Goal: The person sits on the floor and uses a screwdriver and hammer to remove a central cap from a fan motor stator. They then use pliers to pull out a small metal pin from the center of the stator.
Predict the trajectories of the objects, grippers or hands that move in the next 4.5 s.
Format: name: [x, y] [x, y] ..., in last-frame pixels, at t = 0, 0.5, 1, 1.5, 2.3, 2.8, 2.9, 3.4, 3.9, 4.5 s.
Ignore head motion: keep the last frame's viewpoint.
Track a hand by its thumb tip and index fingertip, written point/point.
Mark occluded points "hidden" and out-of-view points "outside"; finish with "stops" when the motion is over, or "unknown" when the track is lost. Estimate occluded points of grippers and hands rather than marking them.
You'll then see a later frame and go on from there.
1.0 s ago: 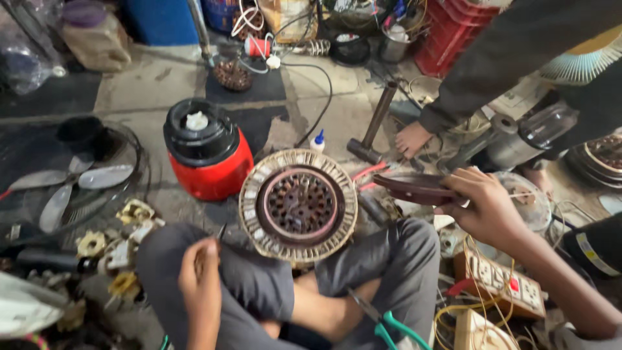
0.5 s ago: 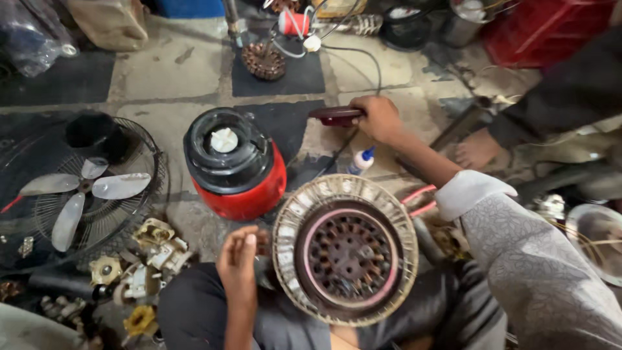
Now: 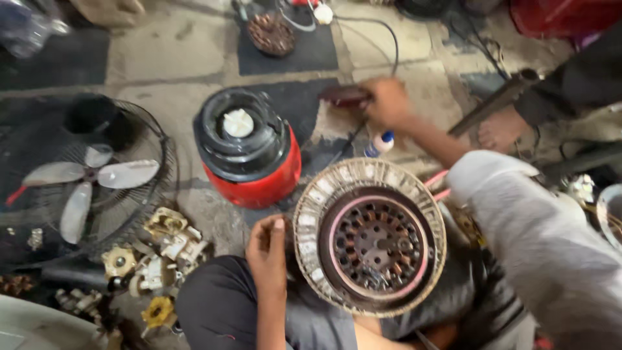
round maroon motor cover: [348, 96] [337, 123] [336, 124] stops
left hand: [277, 224]/[280, 219] [281, 220]/[283, 215] [373, 235]/[371, 191] [366, 205]/[366, 191] [378, 235]/[389, 218] [371, 274]/[395, 251] [367, 280]/[394, 254] [385, 279]/[383, 251] [372, 276]/[380, 254] [359, 255]/[370, 243]
right hand: [361, 104]/[356, 87] [343, 149]/[332, 141] [451, 228]/[441, 221] [450, 284]/[442, 279] [450, 260]/[445, 260] [351, 107]/[356, 97] [350, 106]/[355, 102] [358, 125]/[371, 130] [335, 84]/[336, 104] [388, 128]/[376, 126]

